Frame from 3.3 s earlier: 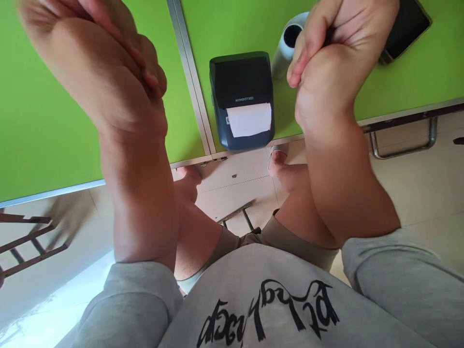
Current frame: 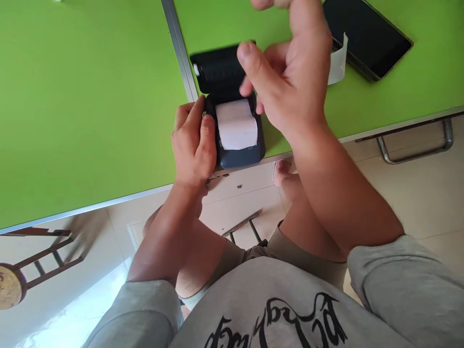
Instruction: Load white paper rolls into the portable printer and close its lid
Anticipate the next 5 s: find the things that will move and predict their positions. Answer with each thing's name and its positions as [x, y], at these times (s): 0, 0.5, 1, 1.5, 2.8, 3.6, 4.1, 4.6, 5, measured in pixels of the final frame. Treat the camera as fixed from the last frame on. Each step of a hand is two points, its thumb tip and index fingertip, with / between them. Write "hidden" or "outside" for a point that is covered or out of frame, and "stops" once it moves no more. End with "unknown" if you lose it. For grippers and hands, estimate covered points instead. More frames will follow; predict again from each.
dark portable printer with hinged lid: [233, 118] [231, 104] [231, 103] [224, 114] [227, 110] stops
white paper roll with narrow core: [236, 121] [235, 123] [237, 126] [321, 23] [271, 82] stops
white paper roll with wide black core: [337, 64] [337, 64] [337, 64] hidden [322, 62] [320, 65] [319, 70] [320, 75] [324, 67]
left hand: [212, 111]/[216, 103] [213, 114]/[213, 97] [212, 116]/[213, 97] [200, 116]/[214, 98] [210, 119]/[214, 97] stops
right hand: [243, 47]/[250, 14] [250, 111]/[228, 101] [249, 117]/[234, 112] [299, 45]/[286, 41] [316, 83]/[326, 53] [312, 79]/[319, 63] [307, 85]/[317, 54] [304, 92]/[317, 50] [316, 86]/[319, 54]

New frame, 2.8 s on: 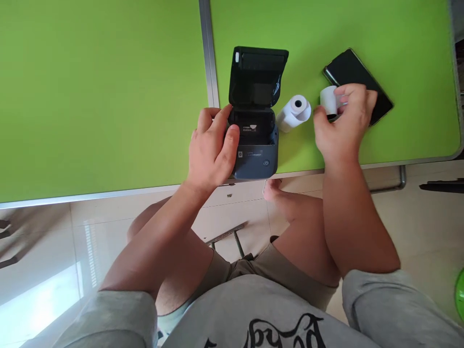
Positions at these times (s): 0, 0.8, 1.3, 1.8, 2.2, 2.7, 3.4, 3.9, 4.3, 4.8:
white paper roll with wide black core: [330, 102] [328, 103] [326, 107] [326, 111] [330, 105] [358, 101] [261, 118] [257, 114] [255, 120] [253, 124]
right hand: [321, 117]/[334, 96] [319, 113]/[327, 101] [314, 116]/[325, 94] [310, 121]/[325, 91] [321, 118]/[327, 95] [380, 92]/[359, 84] [260, 128]/[249, 104] [260, 122]/[260, 127] [258, 124]/[262, 126] [260, 115]/[262, 118]

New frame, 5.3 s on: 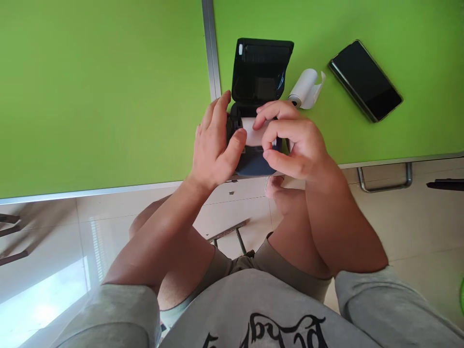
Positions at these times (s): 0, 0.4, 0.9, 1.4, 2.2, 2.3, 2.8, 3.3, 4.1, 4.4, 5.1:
dark portable printer with hinged lid: [257, 118] [257, 119] [259, 120] [257, 121] [256, 117] [256, 118] [259, 116] [257, 133] stops
white paper roll with wide black core: [255, 130] [257, 117] [254, 117] [252, 113] [255, 127] [257, 134] [259, 139] hidden hidden hidden hidden
left hand: [249, 134]/[240, 94] [254, 139]/[241, 97] [255, 139]/[246, 101] [255, 139]/[245, 104] [240, 126]/[238, 97] [242, 128]/[239, 98] [256, 146]/[234, 86] [257, 146]/[240, 90] [249, 127]/[243, 101] [252, 139]/[242, 108] [254, 182]/[241, 128]
right hand: [263, 152]/[268, 156] [273, 119]/[270, 120] [258, 124]/[258, 109] [260, 116]/[258, 104] [271, 135]/[262, 143] [270, 147]/[262, 156] [292, 96]/[306, 63] [293, 86]/[288, 102] [263, 122]/[294, 136] [265, 115]/[294, 137] [263, 117]/[291, 139]

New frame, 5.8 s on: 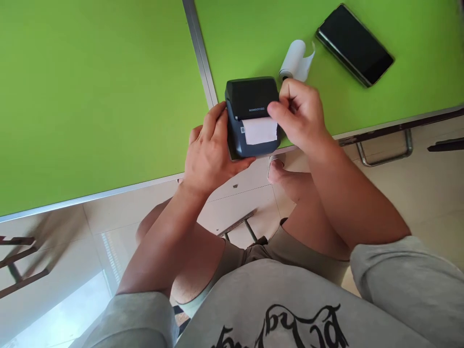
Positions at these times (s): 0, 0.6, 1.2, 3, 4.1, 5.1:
dark portable printer with hinged lid: [254, 117] [254, 99] [255, 95] [254, 102] stops
white paper roll with wide black core: hidden [256, 111] [256, 111] [332, 74] [319, 74] [317, 86]
left hand: [263, 161]/[240, 108] [266, 156]/[230, 106] [266, 157]/[233, 105] [265, 150]/[220, 95] [255, 132]/[229, 100] [255, 139]/[230, 106]
right hand: [263, 107]/[289, 112] [259, 79]/[258, 75] [253, 108]/[243, 93] [288, 102]/[302, 93] [291, 89]/[313, 90] [289, 96]/[311, 97]

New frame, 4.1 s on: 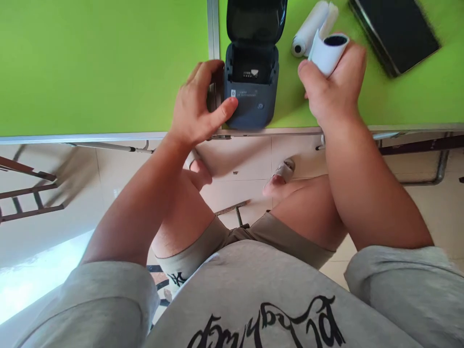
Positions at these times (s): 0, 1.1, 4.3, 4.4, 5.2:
dark portable printer with hinged lid: [251, 70] [249, 69] [244, 65] [244, 66] [233, 29]
white paper roll with narrow core: [312, 28] [312, 28] [307, 32] [305, 36] [297, 23]
white paper roll with wide black core: [328, 53] [324, 69] [365, 19] stops
left hand: [238, 99]/[228, 68] [241, 109]/[228, 75] [221, 10]/[229, 13] [220, 12]/[228, 14] outside
right hand: [299, 70]/[319, 72] [295, 78]/[316, 80] [287, 36]/[306, 32] [291, 50]/[309, 46] [276, 47]/[288, 5]

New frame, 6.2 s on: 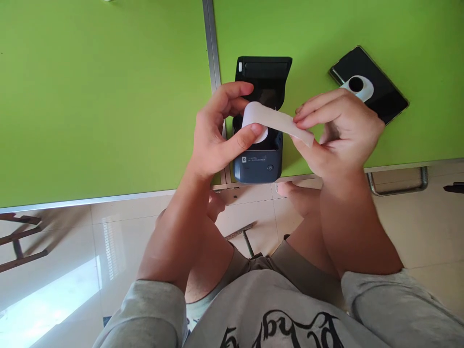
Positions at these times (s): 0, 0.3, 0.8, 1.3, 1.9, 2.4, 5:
white paper roll with narrow core: [257, 122] [254, 121] [262, 116] [267, 130] [277, 121] [278, 126] [253, 120]
left hand: [265, 129]/[256, 92] [254, 117]/[259, 97] [257, 102]/[269, 102] [280, 149]/[277, 110] [295, 164]/[291, 94] [283, 149]/[294, 111] unknown
right hand: [295, 125]/[296, 133] [292, 134]/[294, 144] [270, 141]/[273, 154] [266, 136]/[274, 138] [289, 114]/[296, 126] [300, 104]/[313, 128] [253, 137]/[249, 115]

